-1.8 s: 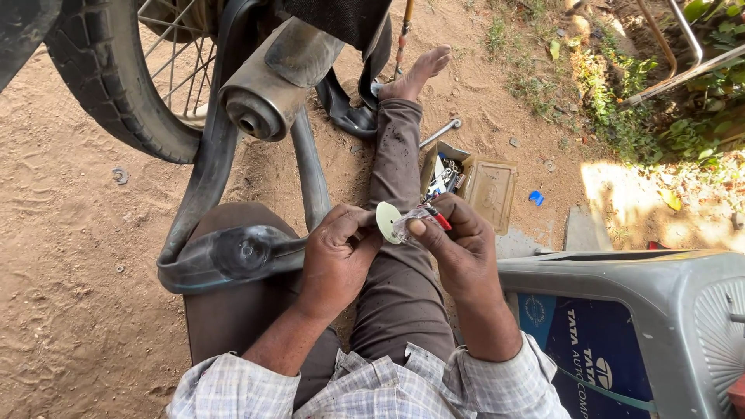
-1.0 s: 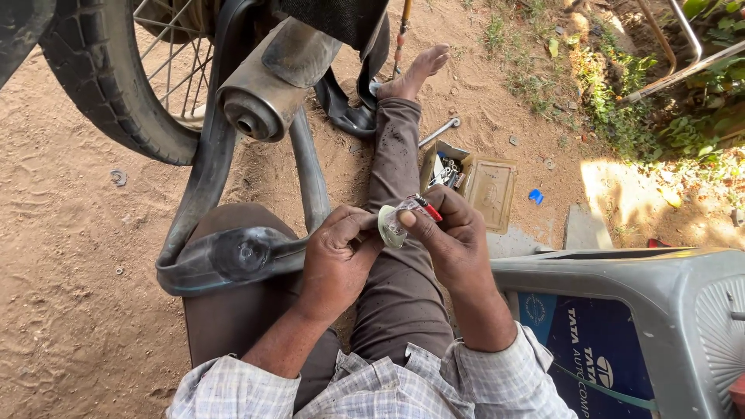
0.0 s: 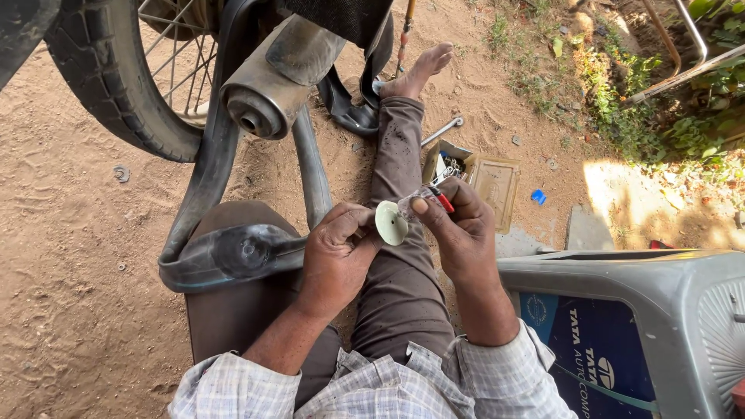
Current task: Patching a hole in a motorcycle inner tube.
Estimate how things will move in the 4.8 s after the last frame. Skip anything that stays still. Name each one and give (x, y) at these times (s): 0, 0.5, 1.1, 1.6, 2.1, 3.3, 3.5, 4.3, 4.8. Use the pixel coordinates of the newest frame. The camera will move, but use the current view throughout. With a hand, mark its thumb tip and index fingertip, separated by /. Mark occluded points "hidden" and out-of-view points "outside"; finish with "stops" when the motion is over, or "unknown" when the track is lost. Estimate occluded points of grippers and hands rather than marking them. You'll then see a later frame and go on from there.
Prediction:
right hand: (420, 204)/(425, 205) (419, 217)/(429, 221) (411, 215)/(420, 216) (410, 204)/(418, 205) (414, 205)/(425, 207) (423, 207)/(428, 208) (411, 216)/(420, 220) (414, 221)/(427, 226) (420, 213)/(431, 220)

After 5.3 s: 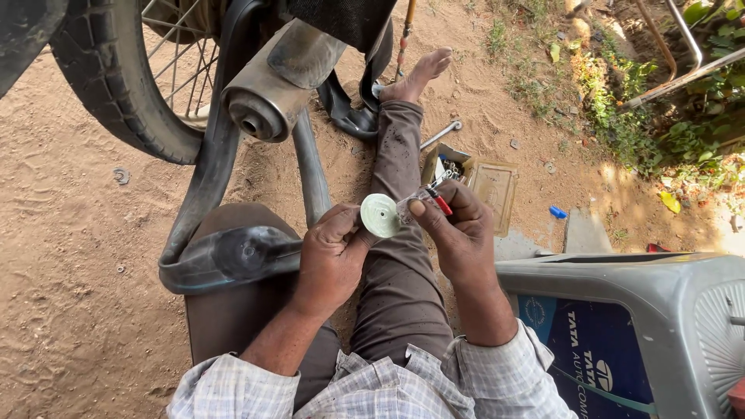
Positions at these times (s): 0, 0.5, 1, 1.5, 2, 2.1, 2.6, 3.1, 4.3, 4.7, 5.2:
round pale-green valve patch: (381, 215) (377, 216) (381, 217) (363, 200) (369, 207) (370, 210) (361, 205) (365, 204) (368, 206) (372, 208) (376, 208)
red and silver glue tube: (424, 201) (423, 196) (426, 194) (401, 240) (375, 271) (375, 273) (367, 266) (372, 265) (405, 249) (439, 188) (439, 188)
left hand: (382, 228)/(383, 215) (379, 228)/(384, 218) (379, 227)/(385, 217) (364, 215)/(370, 204) (372, 223)/(378, 216) (372, 223)/(377, 214) (362, 216)/(363, 206) (366, 214)/(368, 207) (368, 212)/(363, 210) (371, 217)/(369, 212) (379, 218)/(376, 213)
right hand: (417, 206)/(422, 208) (416, 201)/(425, 205) (421, 197)/(430, 203) (423, 227)/(403, 239) (373, 260)/(358, 275) (370, 267)/(357, 275) (415, 251)/(405, 247) (389, 278)/(398, 249) (426, 237)/(430, 221) (506, 199)/(473, 198) (499, 228)/(478, 225)

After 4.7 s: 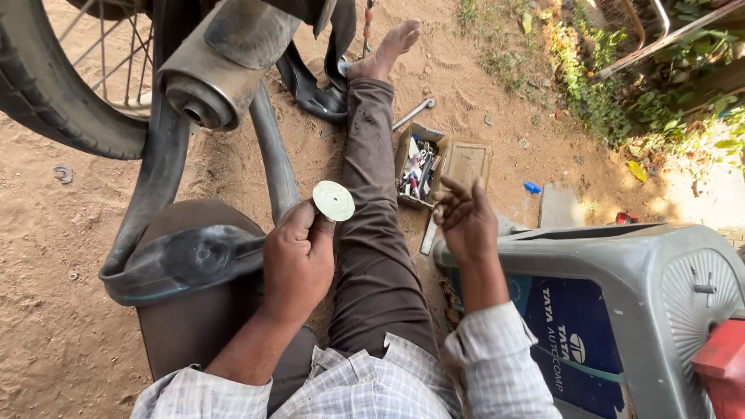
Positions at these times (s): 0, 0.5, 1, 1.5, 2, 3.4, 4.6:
round pale-green valve patch: (333, 200) (337, 200) (339, 196) (326, 188) (347, 206) (359, 217) (358, 217)
left hand: (333, 210)/(330, 205) (340, 211)/(338, 205) (341, 208)/(335, 199) (327, 200)/(326, 190) (344, 219)/(340, 203) (359, 231)/(361, 210) (356, 230)/(358, 214)
right hand: (476, 182)/(444, 183) (468, 213)/(446, 211) (462, 232)/(447, 243) outside (519, 357)/(476, 358) (364, 275)/(358, 213) (379, 295)/(357, 234)

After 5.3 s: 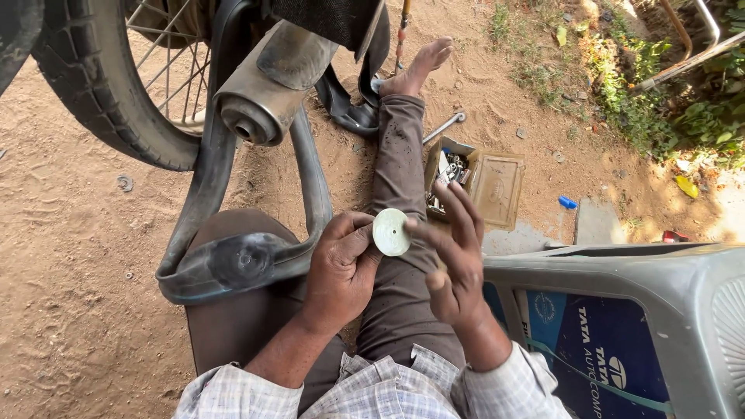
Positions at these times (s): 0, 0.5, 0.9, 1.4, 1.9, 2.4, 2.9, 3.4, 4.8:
round pale-green valve patch: (391, 232) (394, 234) (385, 227) (382, 223) (379, 220) (374, 221) (383, 229) stops
left hand: (390, 246)/(394, 225) (389, 245)/(392, 225) (385, 240)/(387, 224) (382, 236)/(384, 220) (379, 234)/(385, 221) (374, 232)/(381, 217) (381, 242)/(390, 233) (384, 243)/(389, 227) (380, 236)/(385, 221)
right hand: (431, 280)/(405, 227) (426, 302)/(391, 242) (428, 281)/(402, 224) (410, 298)/(387, 240) (430, 279)/(410, 221) (416, 284)/(395, 223) (437, 272)/(406, 213) (431, 263)/(399, 212) (421, 299)/(387, 250)

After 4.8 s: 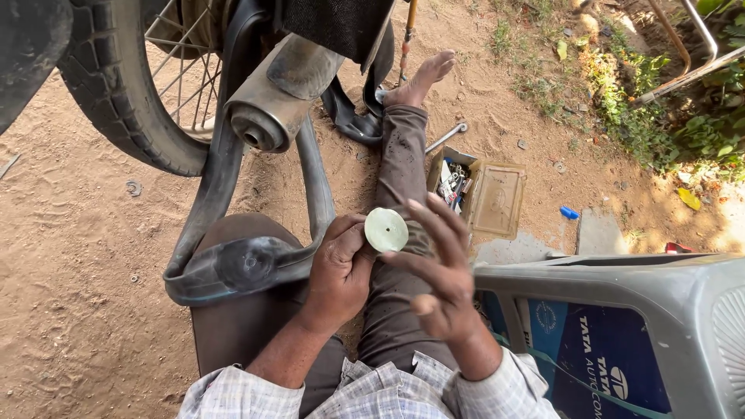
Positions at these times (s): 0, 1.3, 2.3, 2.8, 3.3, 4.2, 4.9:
round pale-green valve patch: (387, 230) (375, 224) (385, 244) (376, 237) (376, 237) (371, 233) (364, 229)
left hand: (380, 241)/(385, 226) (380, 236)/(373, 232) (385, 248)/(373, 239) (381, 244)/(367, 233) (380, 241)/(370, 232) (380, 239)/(364, 230) (373, 237)/(359, 228)
right hand: (420, 301)/(387, 253) (393, 289)/(381, 236) (405, 263)/(375, 218) (424, 269)/(386, 226) (407, 293)/(374, 244) (428, 282)/(395, 238) (417, 295)/(386, 242)

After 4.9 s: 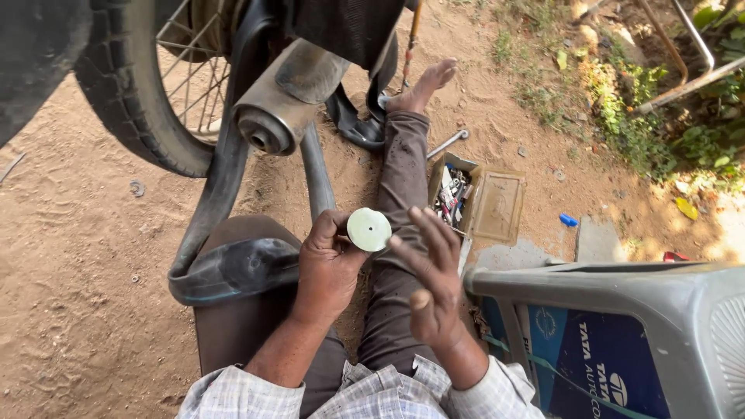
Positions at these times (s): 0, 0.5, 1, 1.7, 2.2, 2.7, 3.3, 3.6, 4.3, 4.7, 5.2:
round pale-green valve patch: (369, 229) (359, 220) (353, 221) (464, 327) (445, 330) (436, 321) (438, 325) (441, 332) (350, 236) (345, 232) (368, 236)
left hand: (378, 238)/(364, 229) (372, 232)/(360, 219) (365, 234)/(352, 219) (457, 339)/(443, 316) (441, 343)/(424, 326) (431, 335)/(415, 317) (432, 340)/(415, 321) (434, 343)/(416, 327) (368, 251)/(357, 237) (359, 247)/(348, 232) (378, 248)/(369, 237)
right hand: (422, 295)/(391, 243) (482, 289)/(408, 260) (505, 243)/(439, 228) (297, 303)/(299, 264) (255, 332)/(257, 267) (253, 334)/(259, 269) (246, 329)/(252, 269) (298, 305)/(304, 257) (423, 243)/(394, 233) (462, 232)/(456, 234) (507, 243)/(501, 238)

